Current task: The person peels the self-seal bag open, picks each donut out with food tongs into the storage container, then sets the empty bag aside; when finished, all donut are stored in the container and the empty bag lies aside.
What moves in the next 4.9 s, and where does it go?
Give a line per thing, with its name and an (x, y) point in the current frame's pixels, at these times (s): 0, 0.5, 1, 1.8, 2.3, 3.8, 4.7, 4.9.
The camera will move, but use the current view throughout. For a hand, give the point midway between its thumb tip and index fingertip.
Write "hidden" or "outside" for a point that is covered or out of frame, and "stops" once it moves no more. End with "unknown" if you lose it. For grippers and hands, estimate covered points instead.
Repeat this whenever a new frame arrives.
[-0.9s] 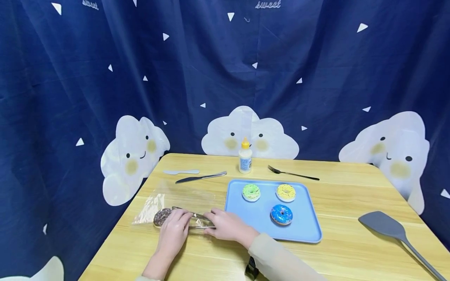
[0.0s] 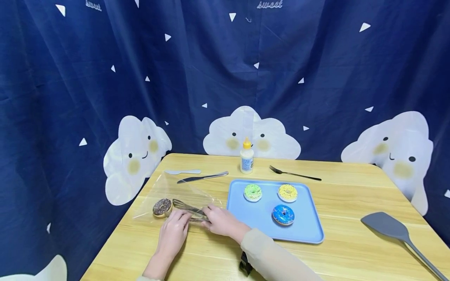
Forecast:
metal food tongs: (195, 213) (195, 212) (194, 211) (187, 209) (195, 212) (274, 223) (279, 227) (282, 225)
chocolate sprinkle donut: (162, 208) (162, 208) (162, 208) (158, 208) (164, 208) (239, 207) (245, 214) (246, 214)
clear self-seal plastic bag: (176, 200) (177, 199) (177, 199) (175, 199) (178, 201) (178, 208) stops
right hand: (199, 219) (198, 218) (197, 218) (193, 217) (199, 218) (283, 232) (288, 235) (293, 233)

